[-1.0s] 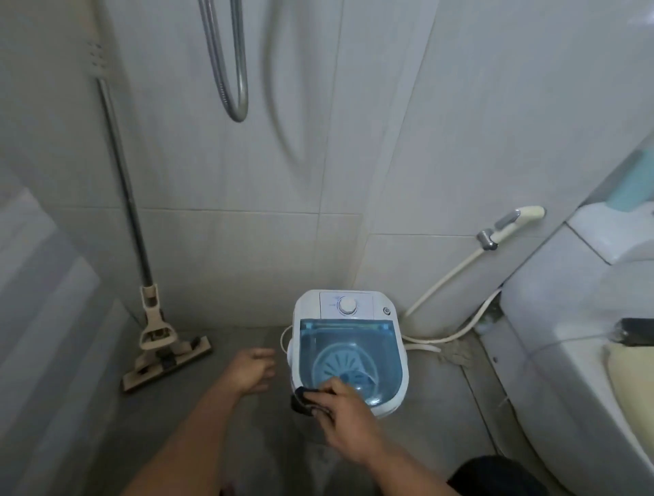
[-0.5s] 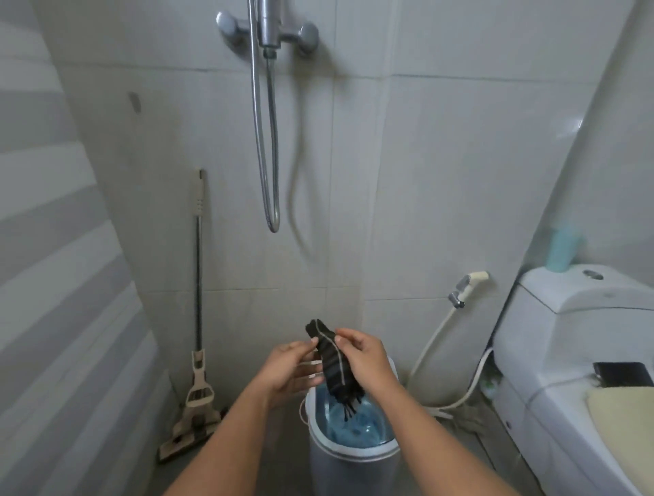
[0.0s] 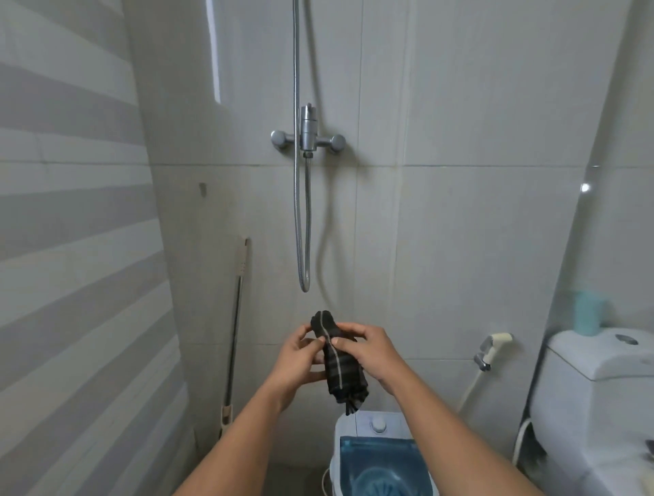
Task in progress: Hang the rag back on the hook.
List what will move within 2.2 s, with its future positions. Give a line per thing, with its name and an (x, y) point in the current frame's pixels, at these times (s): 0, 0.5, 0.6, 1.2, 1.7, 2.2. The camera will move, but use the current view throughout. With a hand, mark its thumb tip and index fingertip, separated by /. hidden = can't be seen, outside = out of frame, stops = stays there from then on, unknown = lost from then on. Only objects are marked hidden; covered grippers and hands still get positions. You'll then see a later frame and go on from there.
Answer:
dark plaid rag: (341, 363) (325, 318) (319, 314) (247, 279) (203, 224) (207, 223)
left hand: (325, 340)/(330, 327) (307, 297)/(294, 296) (302, 288)/(289, 289) (215, 234)/(220, 212) (179, 202)/(190, 189) (187, 210)/(195, 193)
right hand: (333, 342)/(331, 327) (323, 296)/(330, 282) (317, 286)/(319, 261) (256, 247)/(258, 248) (215, 202)/(211, 199) (208, 197)/(206, 195)

